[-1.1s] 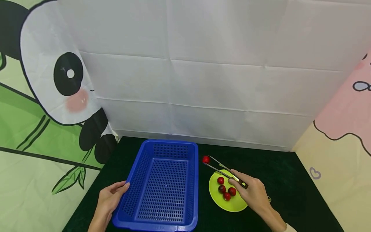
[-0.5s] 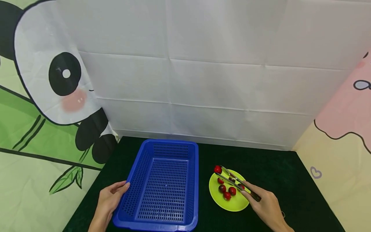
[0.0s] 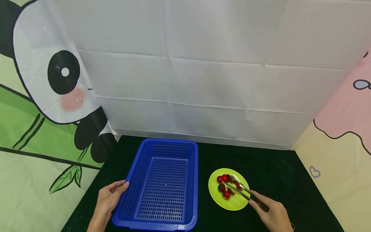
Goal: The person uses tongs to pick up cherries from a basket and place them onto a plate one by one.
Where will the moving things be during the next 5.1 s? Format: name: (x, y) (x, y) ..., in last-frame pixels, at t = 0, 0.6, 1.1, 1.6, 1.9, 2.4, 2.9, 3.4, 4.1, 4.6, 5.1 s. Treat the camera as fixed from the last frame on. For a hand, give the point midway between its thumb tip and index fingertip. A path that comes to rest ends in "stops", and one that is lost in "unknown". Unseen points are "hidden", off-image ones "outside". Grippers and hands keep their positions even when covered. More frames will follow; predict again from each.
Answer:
metal tongs with black handles: (246, 193) (253, 202) (254, 202) (250, 200) (249, 200) (249, 200) (254, 195) (258, 188) (262, 183) (268, 185) (271, 186)
red cherry: (225, 178) (232, 188) (233, 191) (231, 194) stops
right hand: (243, 196) (251, 205) (253, 208) (249, 204) (248, 202) (249, 203) (253, 198) (256, 191) (261, 187) (265, 188) (268, 190)

